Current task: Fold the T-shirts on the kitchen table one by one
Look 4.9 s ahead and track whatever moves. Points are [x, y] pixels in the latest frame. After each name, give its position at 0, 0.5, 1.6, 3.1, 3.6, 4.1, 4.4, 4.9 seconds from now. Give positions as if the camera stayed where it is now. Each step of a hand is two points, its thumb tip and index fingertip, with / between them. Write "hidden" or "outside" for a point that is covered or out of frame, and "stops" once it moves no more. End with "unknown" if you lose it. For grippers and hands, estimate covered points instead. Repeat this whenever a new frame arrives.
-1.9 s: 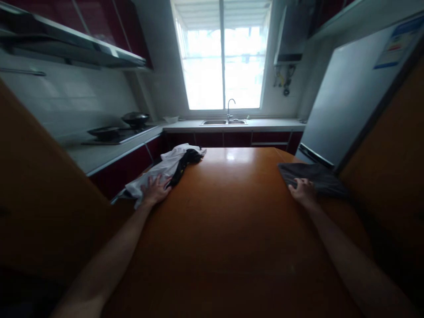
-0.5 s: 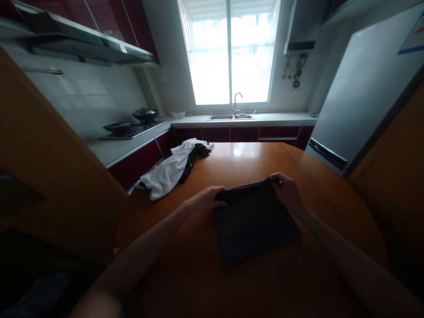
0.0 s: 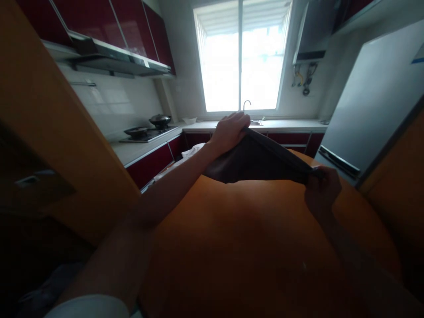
dark grey printed T-shirt: [255, 161] [249, 195] [198, 161] stops
right hand: [308, 174]/[310, 171] [275, 207]/[271, 204] [274, 192]/[272, 194] unknown

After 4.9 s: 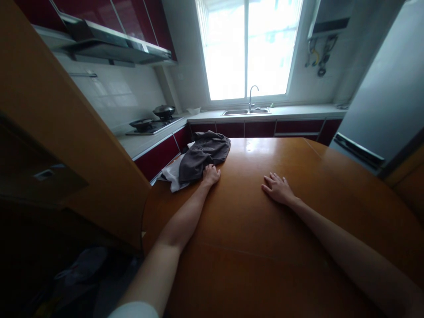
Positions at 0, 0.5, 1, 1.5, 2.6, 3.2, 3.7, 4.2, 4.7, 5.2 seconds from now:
dark grey printed T-shirt: [204, 155] [222, 160] [224, 159] [244, 161] [260, 156] [264, 161] [266, 162] [266, 173] stops
left hand: [220, 170]/[217, 169] [244, 180]/[247, 173] [228, 174]/[221, 175] [239, 173]/[244, 169] [235, 174]/[233, 167] [259, 197]/[266, 193] [246, 180]/[247, 170] [260, 198]/[253, 194] [258, 193]/[258, 190] [260, 194]/[265, 182]

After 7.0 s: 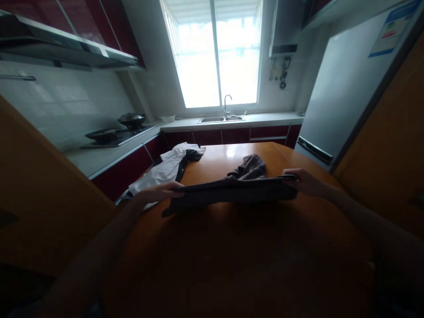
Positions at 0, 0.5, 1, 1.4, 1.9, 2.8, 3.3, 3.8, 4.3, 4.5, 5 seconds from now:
dark grey printed T-shirt: [238, 186] [240, 209] [237, 131] [236, 132] [233, 164] [238, 172] [239, 170] [239, 170] [239, 173] stops
left hand: [185, 194]/[183, 196] [173, 229]/[191, 216] [194, 127]/[194, 129] [187, 138]/[185, 136] [189, 188]/[192, 177] [215, 188]/[218, 187] [225, 206]/[230, 198] [227, 209]/[230, 209] [218, 194]/[222, 188] [215, 194]/[217, 186] [180, 184]/[178, 179]

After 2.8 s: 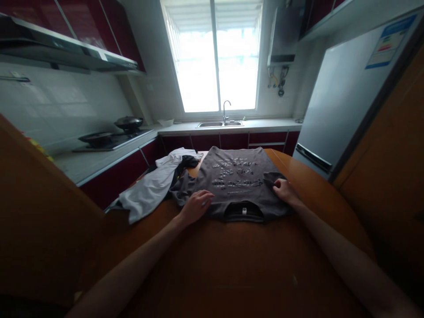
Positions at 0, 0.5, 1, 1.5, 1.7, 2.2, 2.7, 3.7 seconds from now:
left hand: [212, 198]/[215, 197] [221, 218]/[227, 209] [224, 221]/[227, 221] [214, 205]/[218, 198] [211, 204]/[214, 195] [175, 192]/[172, 186] [169, 186]/[175, 180] [217, 223]/[218, 224]
right hand: [273, 184]/[273, 185] [326, 181]/[330, 176] [261, 221]/[263, 223] [263, 193]/[258, 192] [260, 199]/[258, 191] [261, 199]/[259, 191] [261, 199]/[259, 192] [274, 219]/[276, 221]

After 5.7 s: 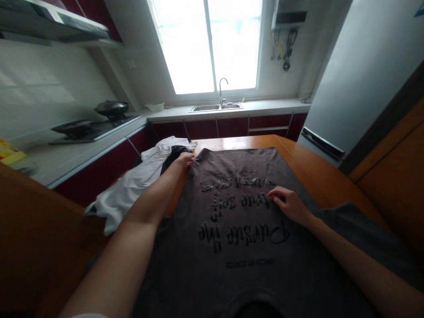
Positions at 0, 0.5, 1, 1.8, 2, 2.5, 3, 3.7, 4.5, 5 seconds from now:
dark grey printed T-shirt: hidden [240, 215] [240, 215] [241, 205] [243, 202] stops
right hand: [273, 197]/[269, 198] [274, 197]/[269, 198] [274, 183]/[268, 178] [267, 148]/[273, 144] [261, 157]/[266, 151] [257, 155]/[262, 149] [261, 236]/[254, 214] [255, 246]/[249, 222] [246, 239]/[242, 219] [246, 247]/[242, 222]

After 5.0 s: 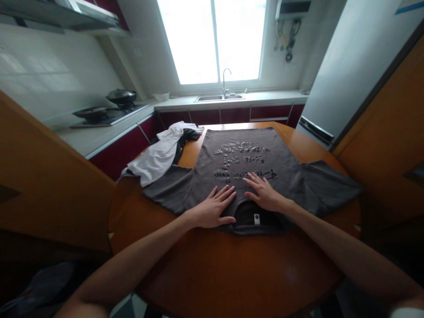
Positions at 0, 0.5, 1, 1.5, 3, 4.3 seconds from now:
right hand: [245, 193]/[242, 180] [252, 218]/[240, 190] [246, 205]/[239, 191] [248, 195]/[244, 189] [243, 193]/[240, 189] [220, 196]/[219, 198]

